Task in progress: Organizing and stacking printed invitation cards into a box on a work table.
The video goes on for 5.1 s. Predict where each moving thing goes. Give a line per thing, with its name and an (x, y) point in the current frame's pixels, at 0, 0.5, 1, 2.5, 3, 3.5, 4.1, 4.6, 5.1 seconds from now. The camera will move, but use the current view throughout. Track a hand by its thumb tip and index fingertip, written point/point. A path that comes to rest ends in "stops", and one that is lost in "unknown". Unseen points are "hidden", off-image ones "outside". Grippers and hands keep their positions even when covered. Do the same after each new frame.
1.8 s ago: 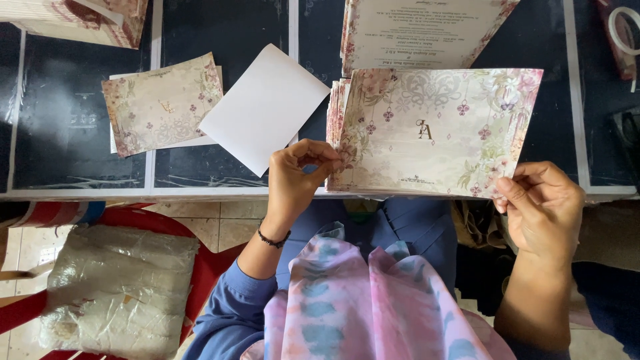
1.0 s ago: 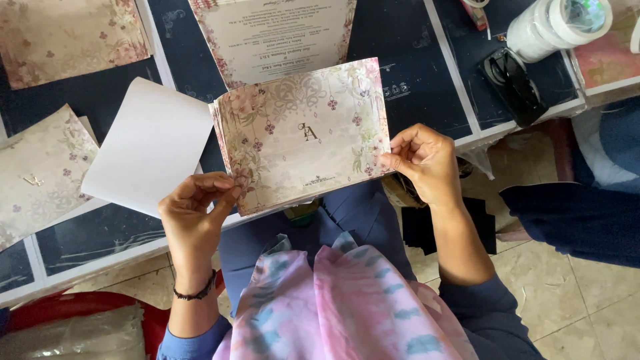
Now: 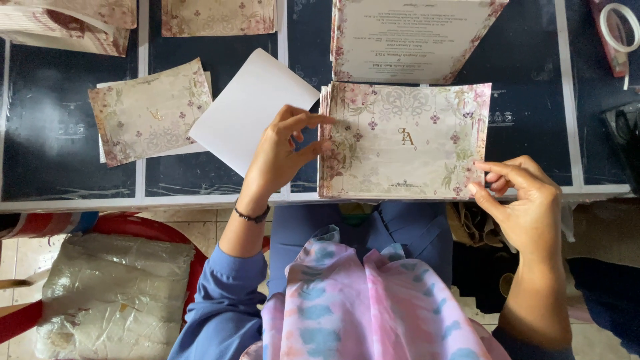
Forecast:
floral monogram sheet with white back: (250, 110) (250, 110) (250, 110) (270, 124) (270, 128) (251, 112) (242, 82) (356, 75) (429, 127)
folded invitation card with brown panel: (410, 40) (410, 40) (410, 40) (399, 133) (392, 141) (392, 141) (392, 141) (392, 141) hidden
left hand: (330, 144)/(332, 123) (332, 134)/(336, 105) (331, 134)/(335, 110) (206, 167)/(214, 147) (210, 169)/(228, 156) (192, 107)/(185, 102) (124, 41)/(112, 20) (257, 125)/(249, 128) (335, 164)/(325, 165)
right hand: (471, 183)/(477, 163) (443, 149)/(460, 102) (435, 152)/(461, 96) (421, 185)/(419, 182) (445, 181)/(440, 173) (447, 172)/(441, 163) (395, 152)/(408, 136) (419, 158)/(429, 153) (517, 179)/(522, 172)

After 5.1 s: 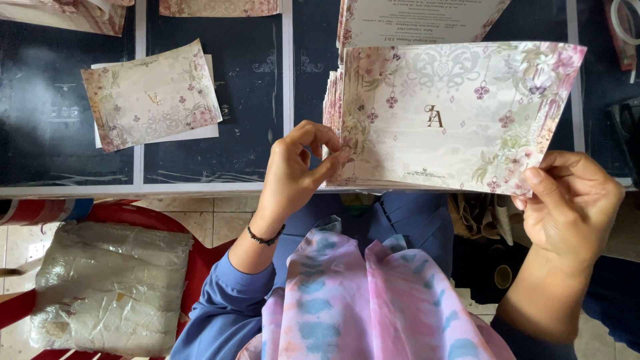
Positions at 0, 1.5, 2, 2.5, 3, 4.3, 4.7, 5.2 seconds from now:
floral monogram sheet with white back: (440, 117) (403, 123) (404, 126) (411, 126) (415, 126) (419, 124) (419, 124) hidden
folded invitation card with brown panel: (420, 20) (420, 20) (420, 20) (420, 20) (420, 20) (404, 26) (406, 47) (397, 122)
floral monogram sheet with white back: hidden hidden hidden hidden hidden hidden outside (246, 87)
left hand: (346, 153)/(335, 154) (334, 149)/(325, 148) (339, 149)/(334, 129) (339, 126)/(341, 97) (337, 121)/(348, 86) (118, 30)/(102, 30) outside (207, 126)/(208, 123)
right hand: (530, 170)/(535, 163) (487, 161)/(495, 161) (486, 163)/(497, 157) (485, 169)/(492, 155) (441, 148)/(467, 83) (448, 13)/outside (461, 38)/(469, 36) (416, 185)/(428, 168)

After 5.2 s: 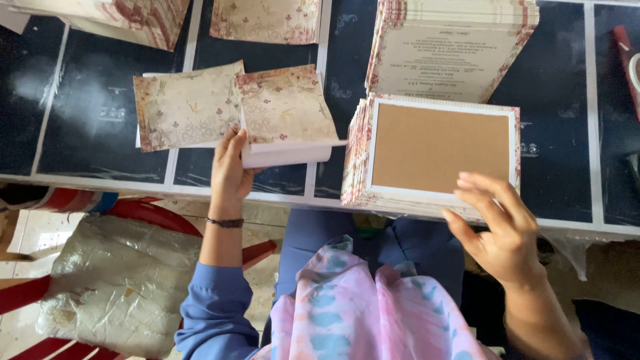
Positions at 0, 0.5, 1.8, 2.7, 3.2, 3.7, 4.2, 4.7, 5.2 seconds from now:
floral monogram sheet with white back: (285, 105) (265, 114) (547, 149) (498, 158) (486, 147) (465, 153) (466, 154) (485, 153) (483, 151)
floral monogram sheet with white back: (288, 154) (272, 161) (288, 122) stops
left hand: (244, 136)/(245, 133) (260, 168)/(254, 142) (452, 217)/(456, 161) (373, 106)/(364, 113) (390, 160)/(377, 159) (380, 173)/(368, 169) (383, 178)/(369, 170) (378, 175)/(363, 169) (379, 173)/(363, 162)
right hand: (441, 212)/(454, 196) (306, 157)/(295, 137) (543, 165)/(581, 129) (465, 218)/(486, 196) (546, 202)/(546, 195) (538, 203)/(540, 190) (537, 202)/(537, 190) (519, 198)/(529, 187) (514, 198)/(523, 188)

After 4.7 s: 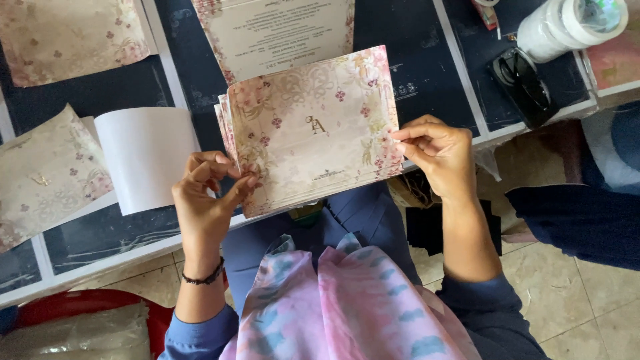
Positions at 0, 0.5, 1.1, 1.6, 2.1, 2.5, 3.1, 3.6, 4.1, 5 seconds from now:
folded invitation card with brown panel: (280, 36) (280, 36) (280, 36) (280, 36) (280, 36) (283, 38) (304, 84) (307, 131) (298, 139) (298, 139)
floral monogram sheet with white back: (315, 128) (312, 127) (296, 138) (293, 135) (282, 140) (278, 157) (278, 157) hidden hidden hidden
floral monogram sheet with white back: (148, 157) (148, 157) (148, 157) (148, 157) (148, 157) (148, 157) (148, 157) (143, 153) (92, 133) (269, 133)
left hand: (256, 178)/(238, 178) (255, 176)/(233, 172) (238, 165)/(236, 146) (236, 166)/(224, 119) (234, 163)/(225, 117) (235, 165)/(224, 119) (238, 163)/(218, 118) (170, 212)/(166, 182) (30, 188)/(1, 173) (113, 183)/(118, 134)
right hand: (393, 146)/(396, 133) (390, 147)/(393, 134) (398, 150)/(386, 125) (386, 135)/(408, 127) (348, 57)/(352, 43) (294, 31)/outside (358, 101)/(358, 114) (320, 195)/(334, 176) (325, 176)/(327, 168) (368, 117)/(373, 122)

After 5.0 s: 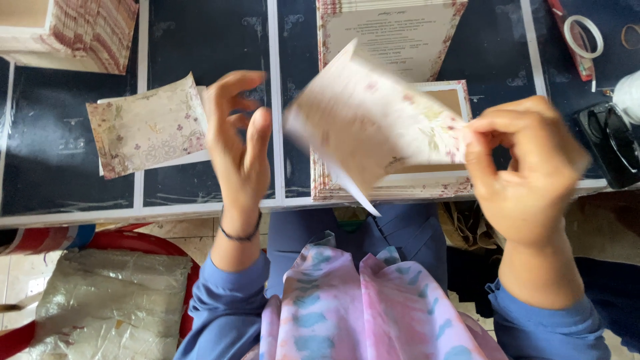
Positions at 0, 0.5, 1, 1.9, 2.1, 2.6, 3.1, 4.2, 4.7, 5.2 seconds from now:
floral monogram sheet with white back: (375, 120) (407, 96) (411, 126) (405, 130) (403, 130) (402, 131) (398, 134) (395, 134) (396, 130) (395, 136)
left hand: (276, 120)/(272, 90) (326, 151)/(311, 152) (334, 169)/(326, 168) (334, 171)/(324, 167) (335, 173)/(322, 169) (335, 173)/(321, 170) (335, 175)/(331, 141) (325, 155)/(326, 110) stops
right hand: (475, 120)/(479, 125) (520, 133)/(538, 132) (486, 155)/(495, 149) (474, 157)/(484, 154) (468, 159)/(478, 152) (465, 162)/(473, 155) (468, 164)/(472, 142) (438, 147)/(445, 91) (454, 74)/(461, 51) (399, 39)/(410, 12)

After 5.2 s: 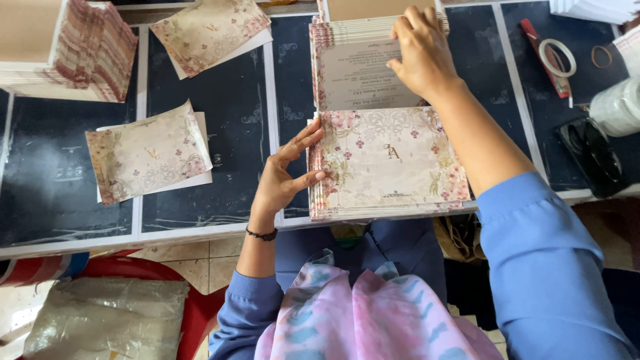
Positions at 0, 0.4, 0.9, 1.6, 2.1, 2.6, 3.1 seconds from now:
folded invitation card with brown panel: (372, 74) (374, 89) (385, 157) stops
floral monogram sheet: (152, 154) (152, 154) (152, 154) (192, 135) (204, 143) (124, 83) (277, 134)
white-backed paper sheet: (192, 181) (192, 181) (192, 181) (231, 168) (216, 193) (183, 194) (183, 194)
left hand: (326, 174)/(322, 134) (322, 172)/(319, 133) (249, 149)/(240, 136) (236, 164)/(234, 162) (170, 140)/(174, 135) outside (187, 156)/(211, 159)
right hand: (387, 65)/(396, 41) (405, 84)/(402, 68) (390, 215)/(393, 187) (334, 234)/(324, 213) (253, 213)/(250, 206) (233, 208)/(237, 194) (356, 169)/(367, 161)

